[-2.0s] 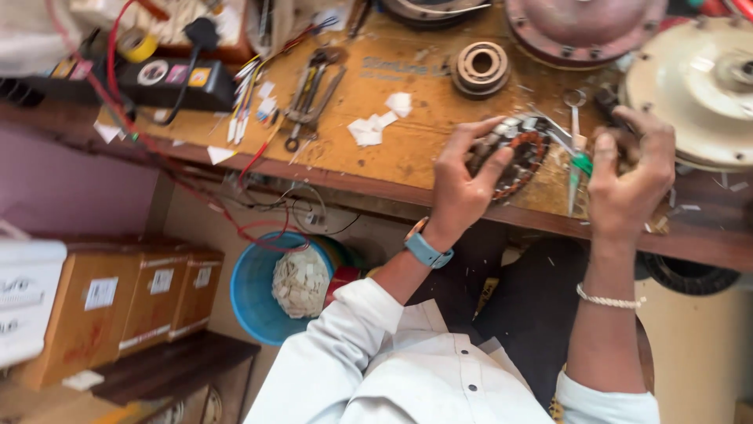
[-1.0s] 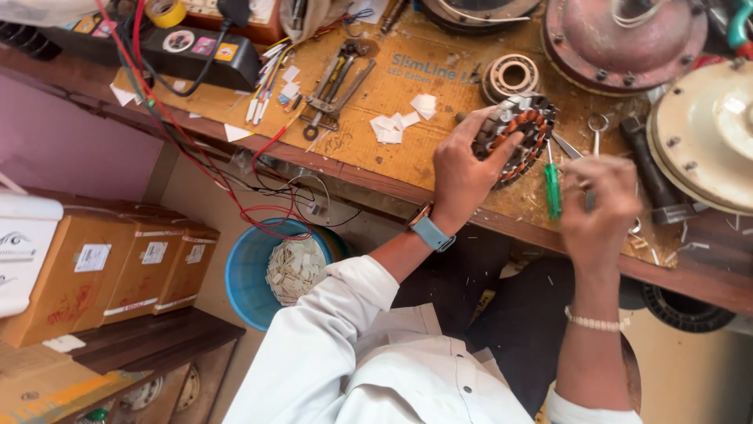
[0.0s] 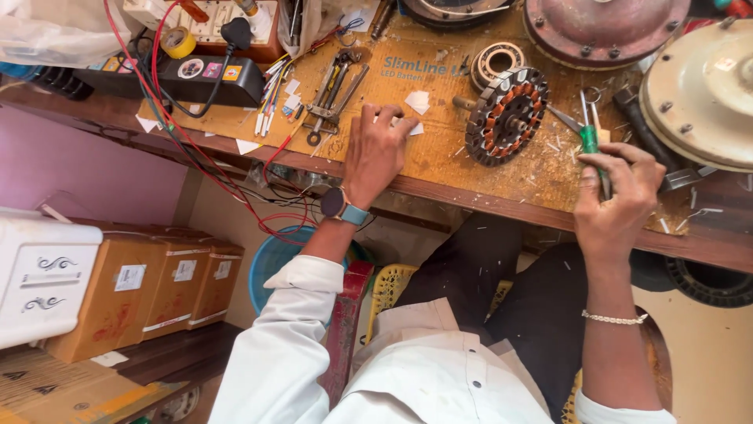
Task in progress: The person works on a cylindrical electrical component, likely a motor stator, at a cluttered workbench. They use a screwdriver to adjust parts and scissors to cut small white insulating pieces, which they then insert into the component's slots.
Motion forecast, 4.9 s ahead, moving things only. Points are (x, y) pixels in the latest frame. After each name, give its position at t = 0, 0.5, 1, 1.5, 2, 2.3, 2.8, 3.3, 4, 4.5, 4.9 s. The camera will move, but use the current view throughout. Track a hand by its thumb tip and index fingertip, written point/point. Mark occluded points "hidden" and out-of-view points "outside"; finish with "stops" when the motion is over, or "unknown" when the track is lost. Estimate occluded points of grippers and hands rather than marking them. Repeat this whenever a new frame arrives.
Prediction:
steel scissors: (602, 139) (602, 139) (602, 139) (610, 145) (630, 167) (693, 208) (510, 279) (499, 292) (544, 309) (532, 306) (534, 307)
small white insulating paper piece: hidden (415, 152) (391, 179) (467, 269) (453, 255) (472, 254) (530, 220) (557, 225) (555, 252) (546, 264) (548, 267)
left hand: (403, 133)/(411, 121) (422, 206)/(418, 160) (393, 184)/(399, 163) (462, 267)/(473, 263) (447, 255)/(453, 249) (472, 248)/(472, 248) (524, 214)/(533, 223) (546, 221)/(561, 219) (551, 247)/(556, 239) (545, 257)/(548, 256) (546, 261)/(549, 260)
right hand: (591, 174)/(585, 163) (607, 180)/(596, 168) (633, 175)/(633, 164) (624, 183)/(629, 157) (635, 195)/(671, 137) (650, 210)/(677, 190) (507, 301)/(511, 293) (503, 308)/(530, 278) (509, 359)/(504, 321) (502, 359)/(497, 314) (507, 362)/(498, 318)

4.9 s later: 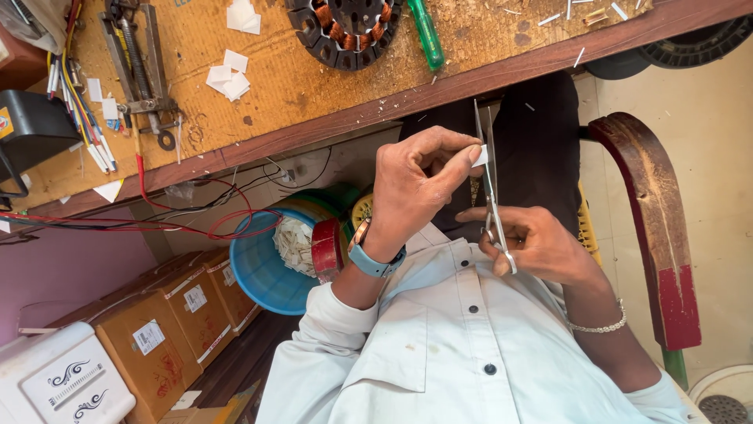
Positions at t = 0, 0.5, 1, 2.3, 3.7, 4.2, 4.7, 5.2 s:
motor stator with copper windings: (345, 22) (345, 22) (345, 22) (345, 22) (345, 22) (345, 22) outside outside
steel scissors: (491, 200) (491, 202) (490, 202) outside (67, 30) stops
small white insulating paper piece: (479, 155) (481, 158) (479, 154) (429, 163) (441, 172) (437, 170) (353, 21) outside
left hand: (473, 150)/(477, 146) (476, 153)/(478, 146) (475, 147)/(476, 145) (420, 173)/(421, 164) (439, 200)/(423, 188) (427, 180)/(426, 177) (311, 41)/(260, 1) (333, 13)/outside
right hand: (488, 274)/(467, 220) (490, 276)/(468, 219) (482, 271)/(471, 219) (556, 7)/outside (469, 163)/(473, 159) (436, 181)/(452, 166) (366, 32)/(371, 27) outside

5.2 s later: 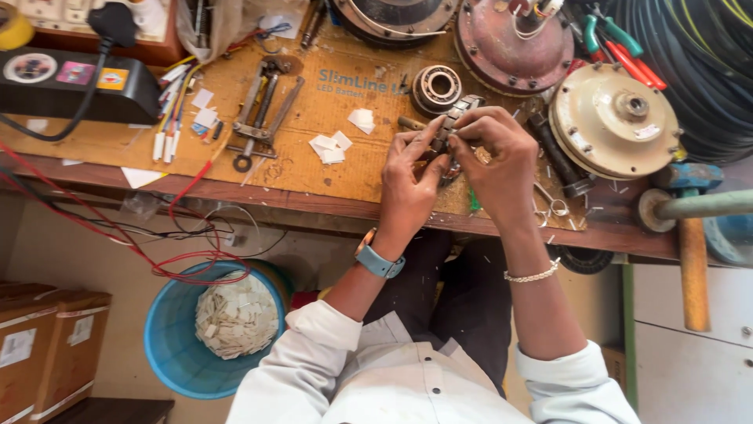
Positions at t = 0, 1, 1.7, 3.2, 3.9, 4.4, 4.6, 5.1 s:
motor stator with copper windings: (454, 132) (456, 135) (451, 139) (468, 147) stops
steel scissors: (541, 194) (541, 194) (541, 194) (541, 194) (541, 194) (541, 194) (541, 194) (640, 229)
small white insulating paper piece: hidden hidden hidden (346, 138) (340, 140) (401, 241) (421, 280) (421, 265)
left hand: (444, 161)/(439, 116) (444, 162)/(439, 120) (446, 134)/(433, 122) (376, 131)/(363, 115) (347, 144)/(349, 136) (397, 244)/(400, 227) (415, 272)/(420, 270) (417, 266)/(421, 260)
right hand: (452, 136)/(456, 133) (455, 137)/(462, 128) (512, 186)/(507, 183) (540, 172)/(540, 137) (574, 225)/(584, 216) (560, 248)/(574, 221) (557, 249)/(569, 215) (554, 260)/(572, 214)

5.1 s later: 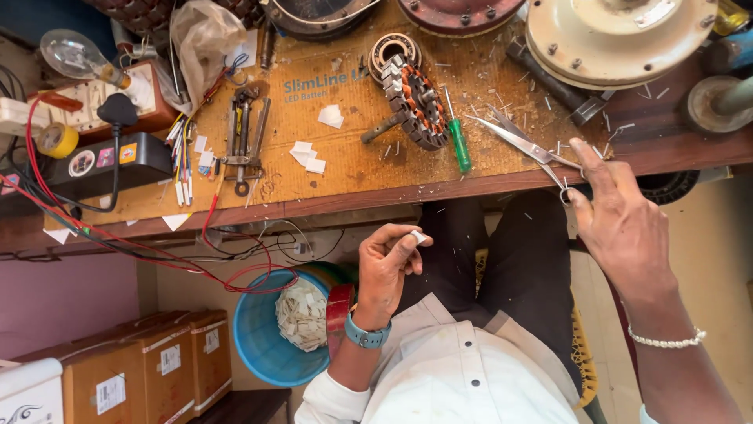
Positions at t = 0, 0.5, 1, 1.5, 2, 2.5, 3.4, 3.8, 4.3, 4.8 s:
steel scissors: (539, 154) (526, 216) (504, 259) (498, 271) (492, 274) (486, 264) (488, 266) (493, 268) (495, 266) (487, 262)
small white insulating paper piece: (419, 237) (449, 226) (490, 226) (490, 226) (470, 213) (470, 219) (481, 236) (485, 236) (489, 231) (479, 227)
left hand: (413, 239)/(420, 232) (440, 224)/(445, 214) (487, 221)/(487, 213) (484, 218)/(485, 214) (472, 219)/(471, 199) (464, 215)/(467, 207) (477, 228)/(476, 228) (482, 230)/(480, 228) (486, 225)/(484, 224) (476, 218)/(477, 220)
right hand: (571, 200)/(578, 143) (521, 261)/(520, 226) (489, 323)/(475, 283) (484, 326)/(471, 288) (476, 332)/(463, 290) (476, 323)/(461, 280) (472, 332)/(460, 283) (476, 335)/(464, 282) (478, 333)/(467, 283) (472, 325)/(472, 301)

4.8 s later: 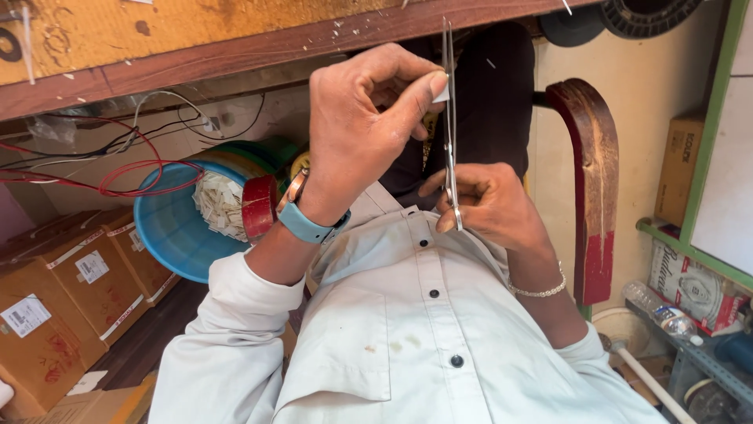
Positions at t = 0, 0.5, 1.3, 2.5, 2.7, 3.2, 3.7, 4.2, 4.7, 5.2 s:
steel scissors: (451, 141) (451, 155) (459, 161) outside outside outside stops
small white insulating paper piece: (441, 91) (442, 102) (452, 105) (436, 147) (439, 150) (407, 100) (425, 121) (432, 169) (396, 186) (438, 176)
left hand: (438, 75)/(438, 78) (438, 89)/(439, 93) (448, 94)/(448, 98) (428, 132)/(432, 134) (426, 152)/(429, 146) (395, 94)/(393, 91) (421, 116)/(413, 121) (440, 221)/(435, 207) (398, 190)/(377, 203) (408, 179)/(397, 181)
right hand: (430, 227)/(429, 193) (435, 235)/(425, 182) (435, 244)/(426, 182) (551, 34)/outside outside (444, 91)/(434, 47) (438, 121)/(438, 101) (443, 157)/(449, 150) (412, 213)/(420, 187) (443, 182)/(455, 173)

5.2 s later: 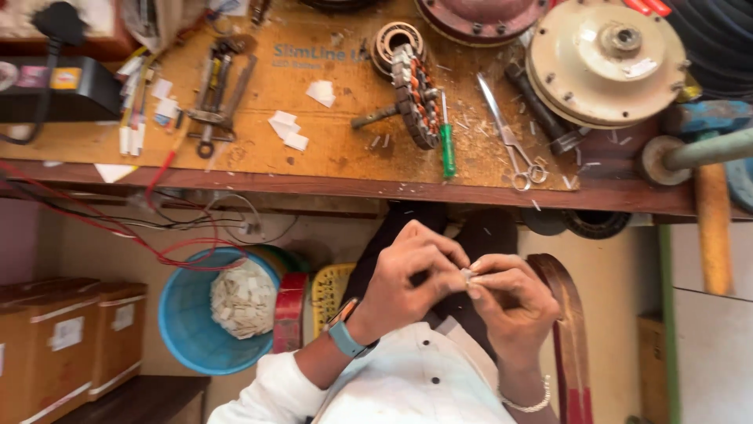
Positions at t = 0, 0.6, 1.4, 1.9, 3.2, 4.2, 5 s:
motor stator with copper windings: (414, 97) (425, 107) (409, 115) (407, 105) (403, 112) (400, 109) (396, 118)
small white insulating paper piece: (467, 276) (489, 266) (409, 116) hidden (429, 126) (419, 119) hidden
left hand: (454, 270)/(446, 271) (428, 143)/(393, 87) (414, 149)/(396, 106) (412, 156)/(396, 105) (416, 159)/(399, 113) (417, 158)/(388, 102) (402, 149)/(377, 105)
right hand: (466, 284)/(474, 279) (492, 274)/(494, 272) (413, 124)/(417, 116) (410, 123)/(411, 118) (431, 128)/(442, 117) (422, 123)/(426, 111) (444, 132)/(406, 104)

